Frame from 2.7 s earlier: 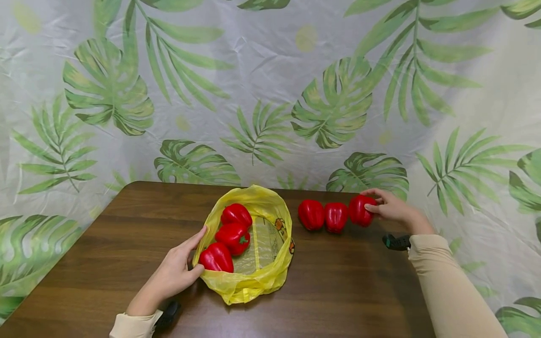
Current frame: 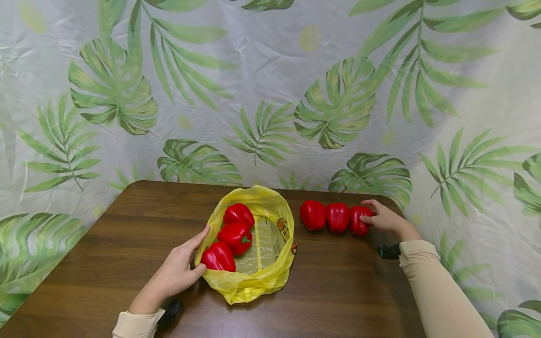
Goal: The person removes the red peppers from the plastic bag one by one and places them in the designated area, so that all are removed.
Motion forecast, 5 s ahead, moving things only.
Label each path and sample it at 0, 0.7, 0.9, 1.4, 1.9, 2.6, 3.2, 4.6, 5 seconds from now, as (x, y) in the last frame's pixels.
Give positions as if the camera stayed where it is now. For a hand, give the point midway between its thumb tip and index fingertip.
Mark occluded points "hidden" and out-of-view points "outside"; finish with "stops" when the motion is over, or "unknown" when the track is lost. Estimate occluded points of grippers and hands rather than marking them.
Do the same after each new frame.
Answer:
right hand: (364, 210) (364, 211) (363, 209) (357, 197) (333, 186) (287, 197) (255, 207) (241, 210) (240, 211)

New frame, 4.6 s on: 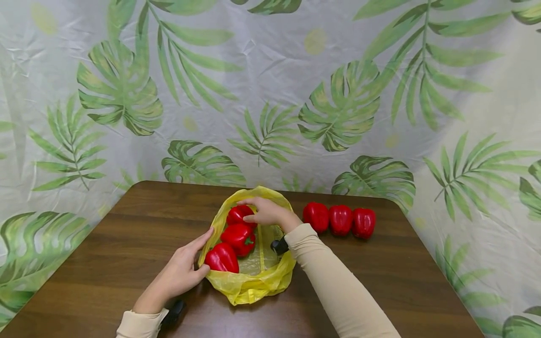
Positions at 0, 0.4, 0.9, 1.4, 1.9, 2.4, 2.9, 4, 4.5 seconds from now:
red bell pepper: (241, 217) (241, 217) (245, 219) (250, 222) (251, 222) (254, 220) (263, 213) (302, 208) (316, 214)
right hand: (244, 211) (243, 212) (247, 214) (251, 218) (252, 218) (254, 214) (263, 204) (305, 198) (317, 202)

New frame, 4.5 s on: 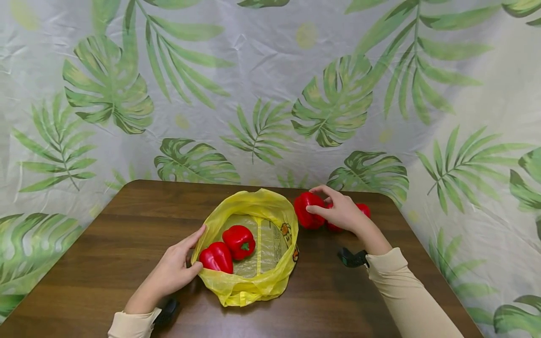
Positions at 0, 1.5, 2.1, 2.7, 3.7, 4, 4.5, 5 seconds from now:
red bell pepper: (309, 210) (316, 243) (317, 243) (317, 243) stops
right hand: (311, 199) (318, 232) (317, 232) (317, 231) (311, 207) (293, 205) (270, 209) (253, 220)

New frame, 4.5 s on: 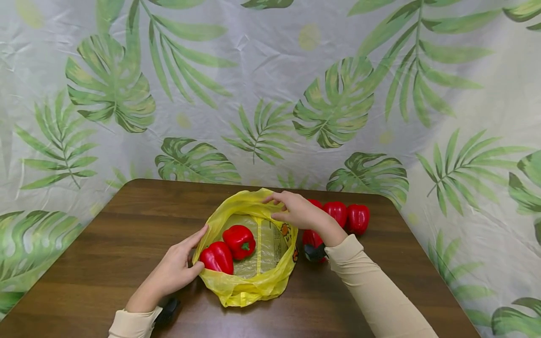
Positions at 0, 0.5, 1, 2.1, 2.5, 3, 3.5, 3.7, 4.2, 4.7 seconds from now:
red bell pepper: (239, 241) (239, 241) (239, 241) (241, 241) (248, 244) (247, 244) (251, 243) stops
right hand: (270, 209) (254, 220) (250, 224) (250, 233) (257, 236) (252, 236) stops

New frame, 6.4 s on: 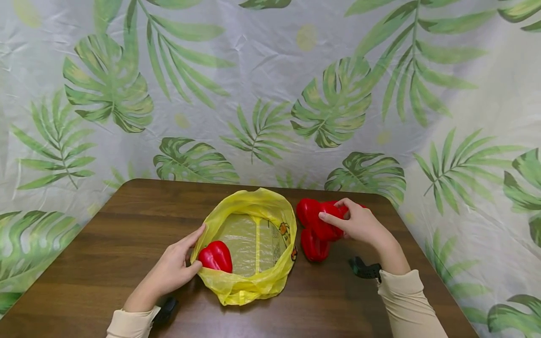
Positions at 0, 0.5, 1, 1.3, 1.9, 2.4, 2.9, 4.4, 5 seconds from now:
red bell pepper: (328, 221) (345, 230) (348, 237) (348, 241) stops
right hand: (330, 211) (348, 220) (352, 229) (351, 233) (349, 236) (346, 235) (345, 235) (242, 233) (227, 254)

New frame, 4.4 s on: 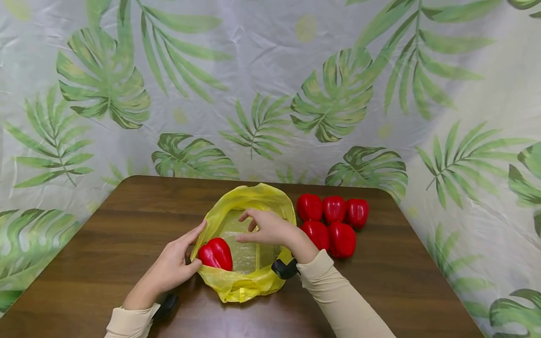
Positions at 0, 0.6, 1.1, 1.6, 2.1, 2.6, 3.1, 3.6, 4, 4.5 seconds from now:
red bell pepper: (216, 254) (217, 256) (222, 253) (235, 241) (247, 235) (258, 231) (270, 227) (285, 226) (304, 225) (328, 223)
right hand: (242, 230) (227, 251) (232, 250) (246, 234) (258, 227) (269, 223) (281, 220) (298, 217) (317, 219) (343, 217)

